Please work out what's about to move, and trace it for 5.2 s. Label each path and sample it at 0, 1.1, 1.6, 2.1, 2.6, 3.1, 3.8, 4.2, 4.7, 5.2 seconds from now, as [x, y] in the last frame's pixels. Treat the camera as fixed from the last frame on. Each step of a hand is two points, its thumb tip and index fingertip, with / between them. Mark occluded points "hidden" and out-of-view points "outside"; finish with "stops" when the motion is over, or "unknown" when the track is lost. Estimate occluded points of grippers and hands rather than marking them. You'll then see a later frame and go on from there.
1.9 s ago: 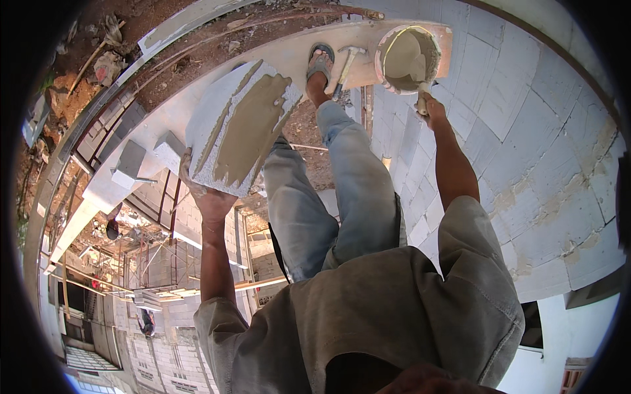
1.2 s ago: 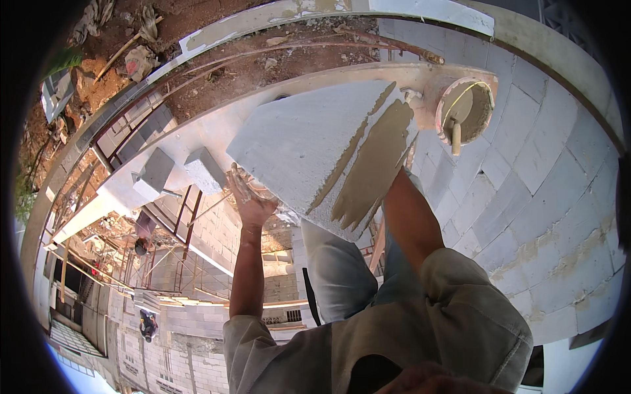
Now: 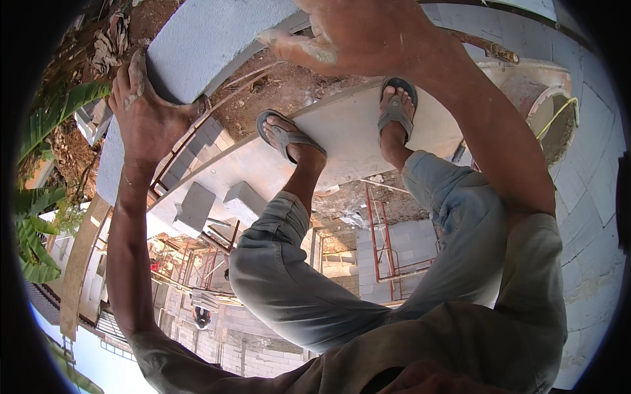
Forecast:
large pale gray concrete block: [219, 34] [298, 15] [308, 20] [312, 19] [313, 23] [313, 22] [311, 31] [310, 31] [278, 23] [274, 15]
left hand: [196, 90]/[147, 41] [262, 35]/outside [272, 33]/outside [277, 32]/outside [278, 30]/outside [280, 29]/outside [280, 25]/outside [283, 28]/outside [180, 53]/[171, 53] [194, 55]/[192, 61]
right hand: [287, 36]/[259, 2] [338, 6]/outside [348, 4]/outside [351, 6]/outside [354, 5]/outside [354, 4]/outside [356, 4]/outside [356, 3]/outside outside outside

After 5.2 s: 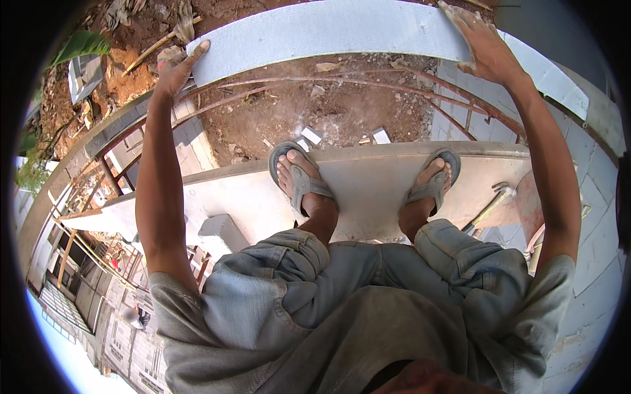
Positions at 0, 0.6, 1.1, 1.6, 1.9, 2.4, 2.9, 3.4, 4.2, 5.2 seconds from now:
large pale gray concrete block: [330, 28] [329, 30] [332, 32] [333, 63] [334, 49] [333, 32] [362, 29] [370, 29] [349, 21] [342, 26]
claw hammer with yellow handle: [489, 207] [489, 207] [489, 207] [489, 207] [489, 207] [489, 207] [489, 207] [489, 207] [486, 208] [498, 94]
left hand: [207, 44]/[198, 53] [205, 46]/[197, 54] [205, 47]/[196, 56] [208, 36]/[190, 44] [207, 41]/[186, 45] [206, 50]/[194, 58] [197, 49]/[185, 60] [195, 51]/[182, 61] [192, 49]/[185, 57] [196, 53]/[189, 59]

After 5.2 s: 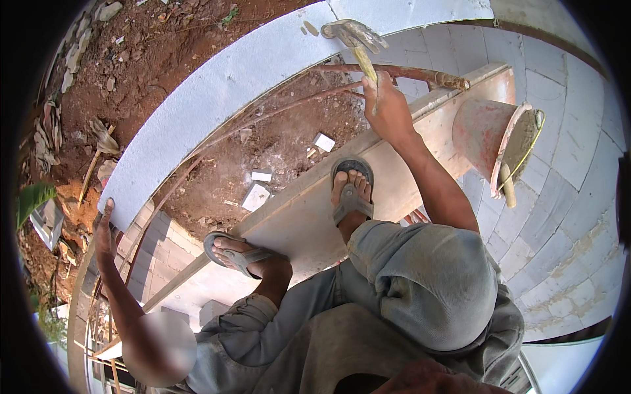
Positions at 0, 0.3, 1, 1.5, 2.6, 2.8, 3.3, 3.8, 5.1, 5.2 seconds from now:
large pale gray concrete block: [202, 97] [203, 97] [198, 101] [202, 101] [215, 89] [213, 93] [189, 117] [187, 125] [184, 117] [185, 115]
claw hammer with yellow handle: [367, 67] [367, 65] [370, 64] [382, 67] [341, 71] [340, 73] [432, 134] [199, 145] [167, 162] [171, 160]
left hand: [110, 202]/[111, 201] [111, 203]/[111, 202] [111, 202]/[109, 204] [108, 198]/[101, 195] [187, 147]/[170, 88] [186, 148]/[168, 91] [92, 185]/[75, 173] [116, 203]/[108, 193] [122, 200]/[114, 188] [122, 199]/[115, 187]
right hand: [366, 83]/[373, 81] [365, 83]/[375, 83] [365, 79]/[376, 80] [380, 80]/[385, 87] [345, 96]/[358, 87] [344, 94]/[357, 85] [421, 147]/[421, 148] [232, 148]/[250, 126] [182, 175]/[193, 159] [185, 173]/[195, 156]

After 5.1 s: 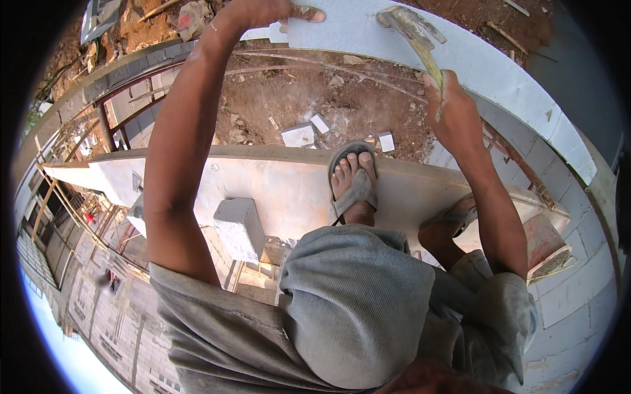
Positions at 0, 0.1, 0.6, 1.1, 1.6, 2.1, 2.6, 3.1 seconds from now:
claw hammer with yellow handle: [429, 61] [432, 65] [543, 133] [535, 139] [529, 148] [511, 139] [531, 155] [514, 137]
left hand: [321, 20]/[313, 2] [322, 20]/[315, 3] [230, 78]/[236, 76] [310, 55]/[294, 41] [314, 55]/[294, 48] [310, 59]/[292, 48] [389, 122]/[378, 86] [431, 52]/[459, 27]
right hand: [426, 84]/[439, 84] [428, 85]/[441, 85] [530, 136]/[527, 142] [530, 141]/[525, 149] [521, 149]/[518, 155] [502, 147]/[505, 150] [523, 160]/[520, 164] [505, 145]/[507, 146]

